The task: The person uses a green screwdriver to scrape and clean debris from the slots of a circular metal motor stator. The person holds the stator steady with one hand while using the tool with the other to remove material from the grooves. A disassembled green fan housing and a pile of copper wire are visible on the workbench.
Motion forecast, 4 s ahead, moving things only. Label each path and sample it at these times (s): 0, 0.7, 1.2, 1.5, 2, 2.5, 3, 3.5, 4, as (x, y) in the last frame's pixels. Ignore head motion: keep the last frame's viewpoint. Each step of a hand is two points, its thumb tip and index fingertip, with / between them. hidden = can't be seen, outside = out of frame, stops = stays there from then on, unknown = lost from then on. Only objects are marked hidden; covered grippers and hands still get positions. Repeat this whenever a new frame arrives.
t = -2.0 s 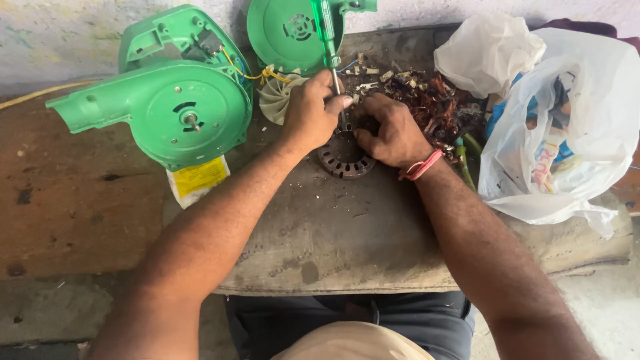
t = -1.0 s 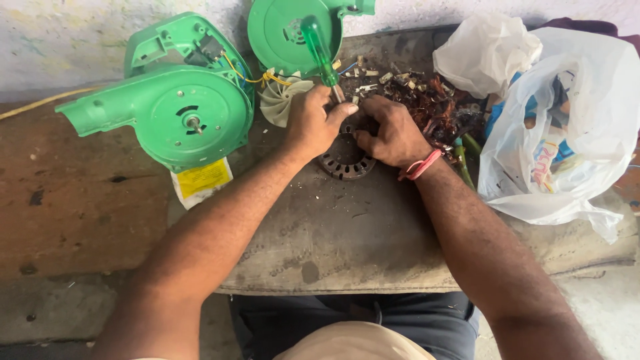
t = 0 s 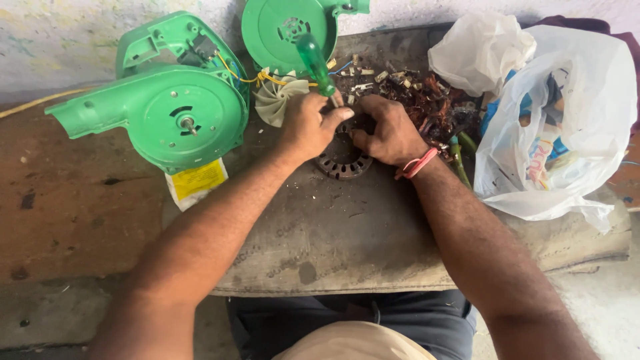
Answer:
green-handled screwdriver: (323, 80) (319, 76) (326, 79) (314, 74) (344, 85) (323, 71) (324, 64) (325, 61) (331, 70)

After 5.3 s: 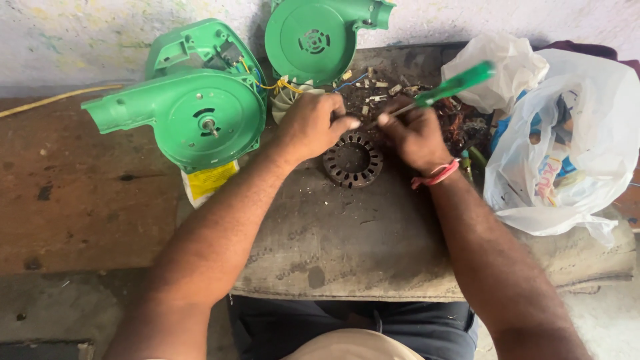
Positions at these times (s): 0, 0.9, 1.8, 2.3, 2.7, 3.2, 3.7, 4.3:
green-handled screwdriver: (428, 98) (407, 92) (403, 95) (391, 99) (404, 97) (401, 97) (403, 96) (399, 100)
left hand: (360, 124)/(342, 117) (347, 146)/(338, 129) stops
right hand: (378, 117)/(379, 118) (371, 122)/(377, 123) (371, 126)/(377, 128) (365, 133)/(371, 131) (370, 127)/(375, 126) (368, 128)/(373, 126) (369, 124)/(379, 128) (367, 131)/(373, 134)

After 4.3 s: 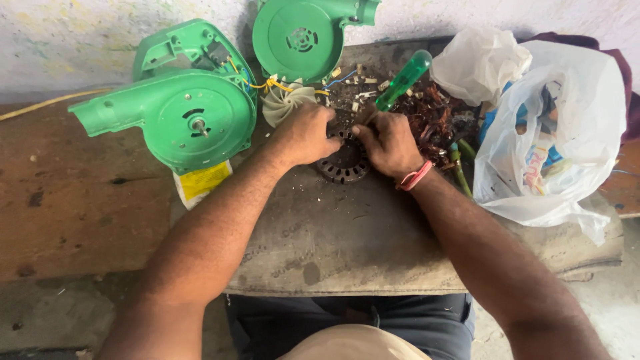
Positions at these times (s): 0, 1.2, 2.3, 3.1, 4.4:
green-handled screwdriver: (388, 97) (412, 90) (396, 103) stops
right hand: (357, 129)/(364, 131) (375, 108)/(378, 114) (359, 121)/(361, 117) (360, 122)/(369, 118) (358, 117)/(365, 112)

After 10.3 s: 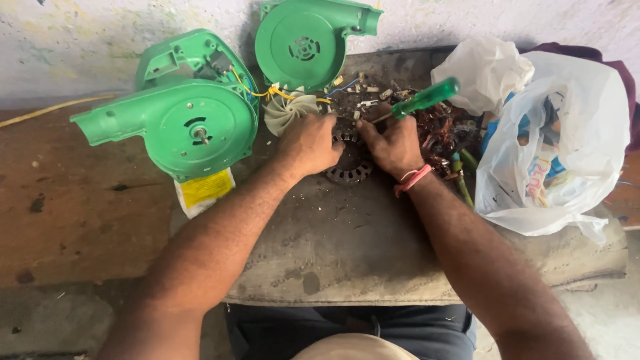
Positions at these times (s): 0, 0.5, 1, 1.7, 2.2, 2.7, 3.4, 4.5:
green-handled screwdriver: (404, 108) (432, 110) (439, 109) (434, 110) (416, 109) (403, 117) (398, 117) (396, 112)
left hand: (340, 147)/(331, 128) (343, 146)/(331, 127) (367, 158)/(358, 136) (358, 121)/(329, 147) (341, 147)/(333, 125) (336, 151)/(321, 138) stops
right hand: (364, 125)/(369, 123) (381, 117)/(388, 121) (386, 112)/(391, 117) (383, 113)/(388, 121) (369, 126)/(375, 130) (359, 133)/(364, 132) (356, 133)/(359, 130) (354, 131)/(359, 130)

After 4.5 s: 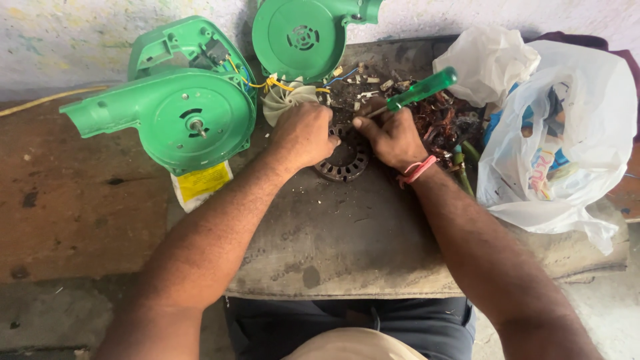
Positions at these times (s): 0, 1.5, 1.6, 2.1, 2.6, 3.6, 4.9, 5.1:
green-handled screwdriver: (399, 101) (394, 101) (400, 100) (391, 94) (389, 80) stops

